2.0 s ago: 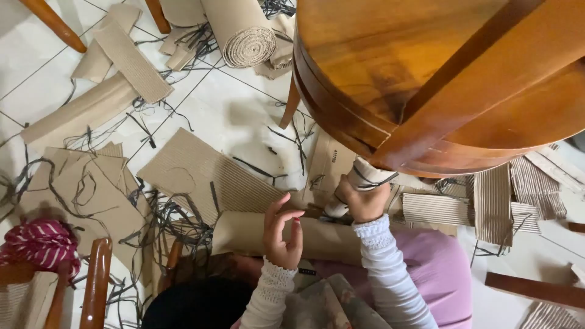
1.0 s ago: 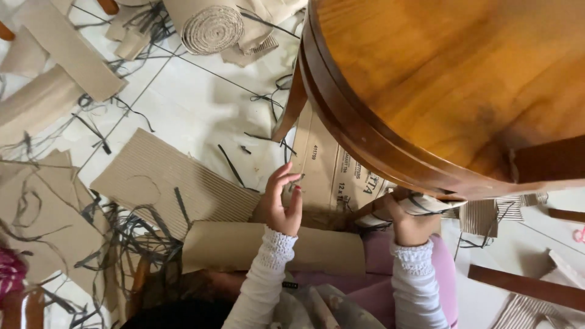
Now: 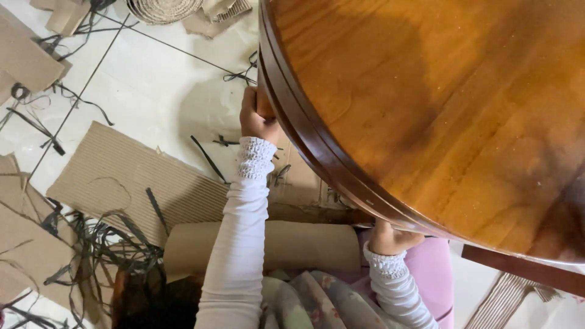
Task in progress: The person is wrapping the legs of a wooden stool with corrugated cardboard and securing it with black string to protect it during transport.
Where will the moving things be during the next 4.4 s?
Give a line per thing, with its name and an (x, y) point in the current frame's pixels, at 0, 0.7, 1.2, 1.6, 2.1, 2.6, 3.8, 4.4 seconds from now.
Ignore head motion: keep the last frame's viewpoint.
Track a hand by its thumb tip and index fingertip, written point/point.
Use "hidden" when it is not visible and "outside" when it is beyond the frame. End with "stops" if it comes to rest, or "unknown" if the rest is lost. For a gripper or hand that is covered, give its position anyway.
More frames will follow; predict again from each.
round wooden chair: (439, 101) (352, 243) (182, 249) (174, 173) (167, 213) (207, 140) (264, 205) (264, 205)
curled corrugated cardboard sheet: (274, 246) (274, 246) (274, 246) (274, 246) (274, 246) (274, 246) (206, 298) (158, 260)
left hand: (281, 109)/(267, 101) (195, 170)/(179, 175) (186, 194)/(151, 198) (195, 203)/(164, 215) (202, 215)/(173, 220) (206, 224)/(187, 224) (180, 292)/(164, 278) (192, 287)/(163, 267)
right hand: (380, 202)/(411, 201) (341, 211)/(377, 202) (315, 194)/(347, 176) (325, 162)/(345, 146) (325, 174)/(361, 158) (333, 177)/(349, 164) (272, 287)/(266, 241) (256, 287)/(265, 245)

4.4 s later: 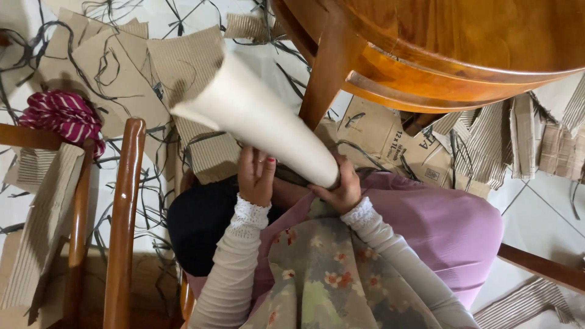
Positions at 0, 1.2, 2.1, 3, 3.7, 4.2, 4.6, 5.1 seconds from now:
curled corrugated cardboard sheet: (261, 119) (335, 109) (333, 133) (303, 123) (377, 174) (347, 133) (337, 140) (338, 150)
left hand: (271, 158)/(253, 133) (289, 120)/(282, 109) (305, 125)/(284, 106) (254, 127)/(239, 122) (312, 163)/(314, 158) (303, 157)/(291, 137) (321, 137)/(288, 113) (330, 171)/(317, 126)
right hand: (310, 189)/(332, 156) (318, 145)/(341, 127) (348, 138)/(405, 124) (358, 161)/(365, 141) (355, 195)/(348, 191) (373, 152)/(390, 139) (360, 148)/(363, 140) (370, 140)/(396, 120)

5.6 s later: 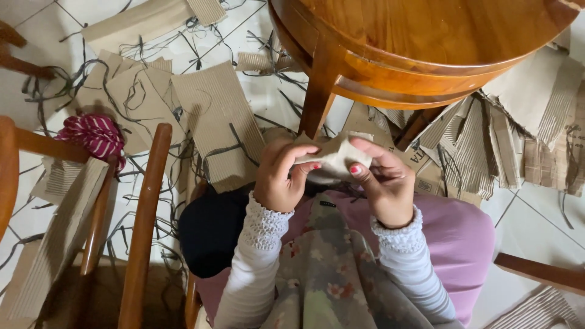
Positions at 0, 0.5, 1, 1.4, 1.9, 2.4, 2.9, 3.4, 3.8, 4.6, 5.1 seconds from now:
curled corrugated cardboard sheet: (331, 160) (328, 167) (325, 164) (324, 154) (321, 154) (322, 154) (323, 153) (320, 151) (320, 138) (316, 122) (311, 116)
left hand: (317, 161)/(313, 147) (318, 162)/(315, 157) (321, 155)/(314, 139) (318, 134)/(315, 130) (323, 137)/(317, 131) (320, 139)/(312, 135) (310, 137)/(310, 133) (312, 128)/(312, 126) (291, 102)/(303, 98) (305, 109)/(296, 89) (322, 125)/(291, 100)
right hand: (350, 163)/(356, 139) (340, 169)/(352, 160) (332, 160)/(332, 154) (339, 145)/(342, 137) (328, 146)/(333, 134) (340, 143)/(338, 131) (350, 137)/(341, 134) (328, 143)/(331, 136) (357, 119)/(348, 113) (332, 112)/(345, 101) (345, 176)/(340, 169)

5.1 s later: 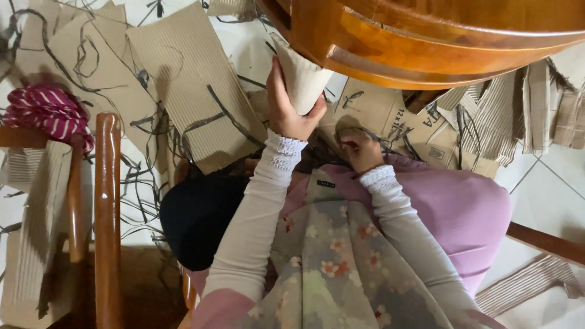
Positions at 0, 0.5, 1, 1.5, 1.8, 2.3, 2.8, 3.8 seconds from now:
curled corrugated cardboard sheet: (303, 82) (304, 86) (301, 97) stops
black string: hidden (343, 145) (361, 134) (386, 119) (322, 151) (325, 131) (335, 139) (312, 139)
left hand: (318, 93)/(275, 64) (326, 109)/(269, 68) (302, 138)/(280, 120) (329, 151)/(333, 151) (301, 136)/(310, 133) (272, 128)/(280, 122) (271, 130)/(277, 123) (264, 131)/(269, 123)
right hand: (347, 146)/(341, 138) (342, 141)/(341, 140) (361, 138)/(358, 141) (395, 116)/(387, 119) (339, 171)/(340, 140) (371, 131)/(362, 146) (387, 132)/(386, 150) (356, 135)/(352, 149)

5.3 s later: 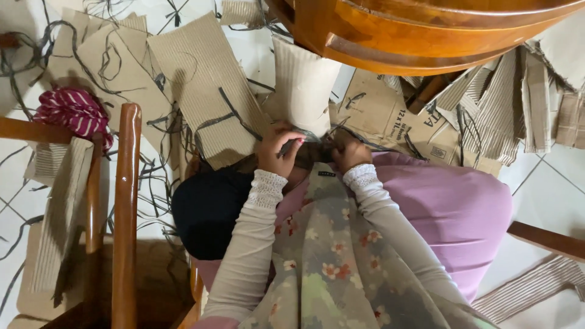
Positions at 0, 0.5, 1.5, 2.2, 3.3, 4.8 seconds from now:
curled corrugated cardboard sheet: (304, 89) (304, 89) (304, 89) (304, 78) (309, 86) (287, 70)
black string: (320, 138) (329, 144) (374, 103) (348, 114) (331, 96) (275, 93)
left hand: (301, 138)/(302, 137) (304, 133)/(306, 132) (302, 147)/(297, 139) (314, 98)/(282, 76) (271, 67)/(295, 63) (293, 70)/(285, 56)
right hand: (333, 151)/(344, 152) (348, 144)/(363, 132) (389, 112)/(380, 113) (362, 72)/(361, 72) (327, 72)/(328, 86) (311, 78)/(330, 64)

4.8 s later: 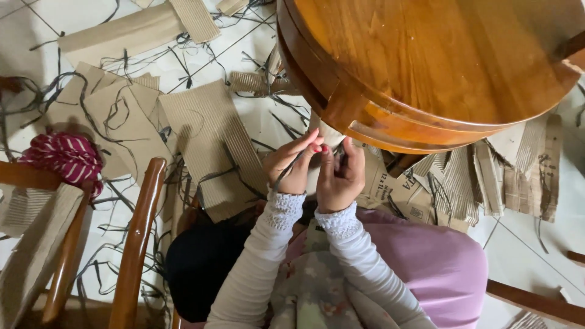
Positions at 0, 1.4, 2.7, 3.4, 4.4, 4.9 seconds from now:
black string: (300, 158) (335, 166) (325, 162) (324, 158) (316, 157) (321, 154)
left hand: (320, 142)/(316, 131) (331, 163)/(339, 163) (320, 168)/(323, 174) (300, 139)/(312, 149) (277, 180)/(269, 149) (322, 153)/(316, 150)
right hand: (329, 148)/(346, 138) (343, 166)/(344, 162) (332, 157)/(333, 166) (357, 172)/(340, 192) (339, 161)/(337, 170) (341, 161)/(337, 170)

